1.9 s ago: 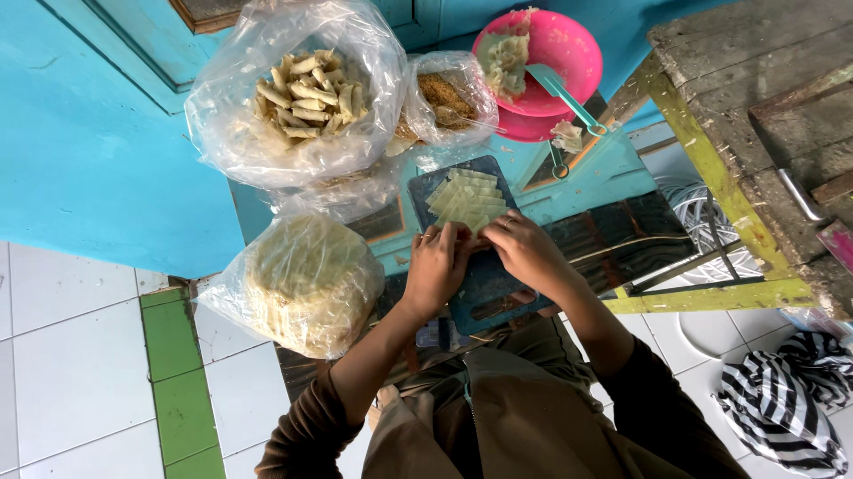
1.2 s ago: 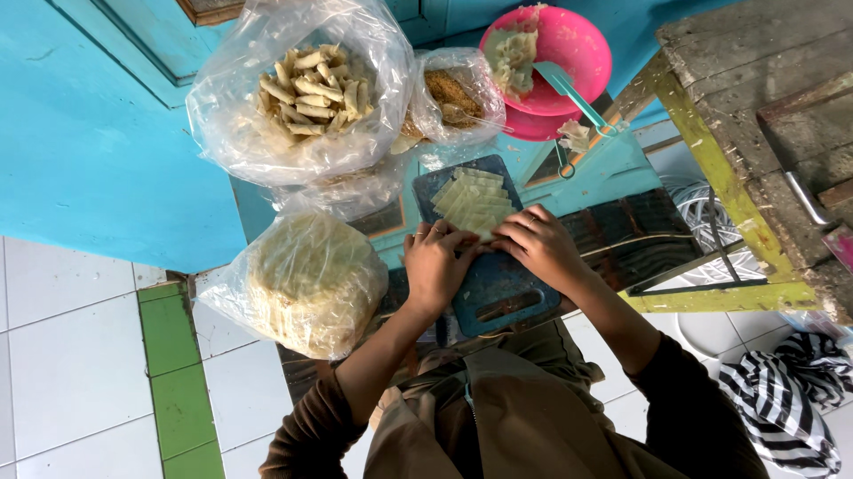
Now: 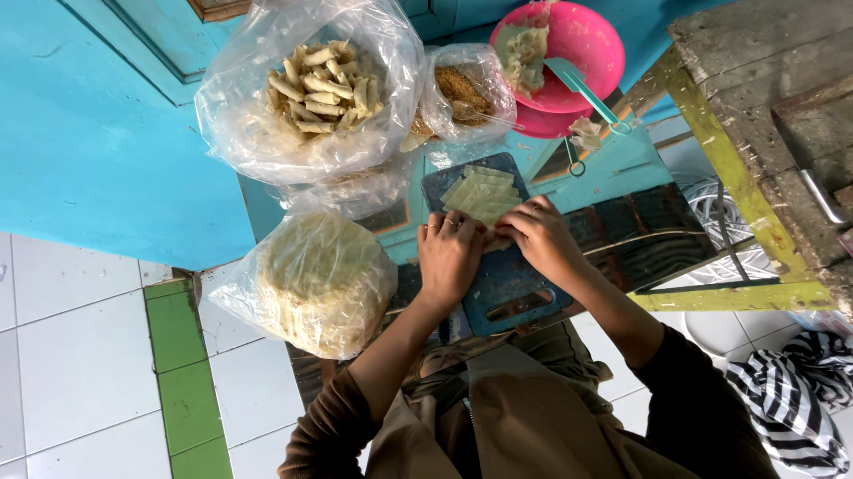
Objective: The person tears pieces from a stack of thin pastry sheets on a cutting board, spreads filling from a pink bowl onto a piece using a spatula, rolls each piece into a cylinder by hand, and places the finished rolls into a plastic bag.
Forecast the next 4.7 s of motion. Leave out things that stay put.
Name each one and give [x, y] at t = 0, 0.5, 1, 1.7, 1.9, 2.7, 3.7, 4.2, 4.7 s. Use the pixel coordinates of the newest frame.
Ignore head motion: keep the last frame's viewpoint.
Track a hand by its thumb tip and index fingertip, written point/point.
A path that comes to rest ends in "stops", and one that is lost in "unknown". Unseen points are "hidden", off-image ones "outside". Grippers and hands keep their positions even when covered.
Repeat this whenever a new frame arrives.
pastry piece / small roll: [490, 233] [490, 232] [487, 228] [512, 202] [532, 202] [373, 78] stops
clear plastic spoon: hidden hidden hidden hidden hidden [480, 107] [474, 107] [513, 138] [520, 224]
left hand: [485, 236]/[479, 230] [484, 234]/[473, 232] [477, 230]/[470, 223] [478, 239]/[462, 224] [481, 238]/[465, 225] [484, 236]/[473, 235] [478, 250]/[468, 229] [480, 246]/[469, 224] [475, 241]/[464, 219]
right hand: [506, 228]/[503, 223] [509, 227]/[503, 222] [520, 234]/[496, 217] [526, 214]/[501, 195] [546, 207]/[542, 184] [496, 109]/[504, 97] [488, 100]/[490, 96] [546, 146]/[545, 142] [555, 233]/[555, 224]

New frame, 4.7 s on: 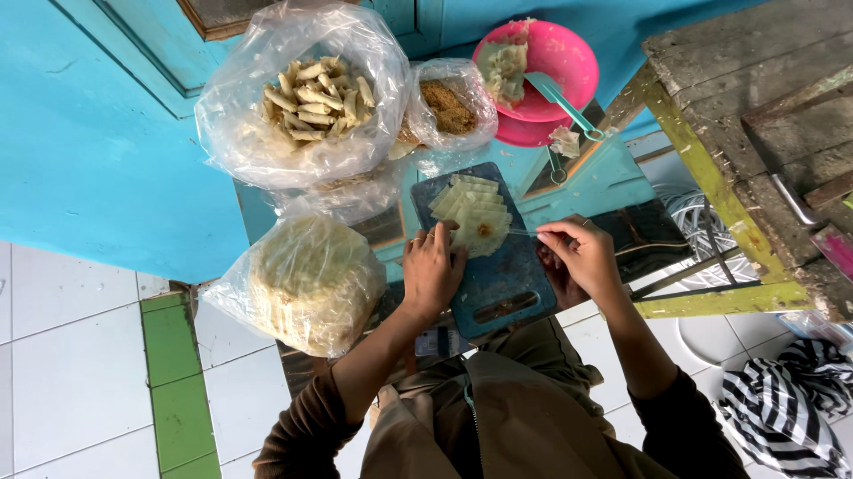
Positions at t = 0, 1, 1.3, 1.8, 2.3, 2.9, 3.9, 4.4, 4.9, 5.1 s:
clear plastic spoon: [508, 232] [483, 113] [469, 125] [472, 119] [474, 123] [507, 227] [504, 233] [471, 109] [456, 123] [456, 123]
left hand: [465, 248]/[454, 226] [463, 246]/[450, 246] [460, 249]/[447, 250] [461, 253]/[448, 252] [463, 253]/[460, 241] [460, 248]/[453, 225] [463, 249]/[455, 225] [452, 252]/[442, 227] [458, 246]/[455, 226] [468, 265]/[456, 234]
right hand: [542, 239]/[542, 231] [505, 119]/[506, 115] [489, 130]/[491, 125] [493, 130]/[491, 124] [494, 127]/[493, 123] [543, 233]/[539, 226] [539, 234]/[536, 229] [496, 104]/[497, 92] [494, 230]/[509, 218] [494, 231]/[504, 226]

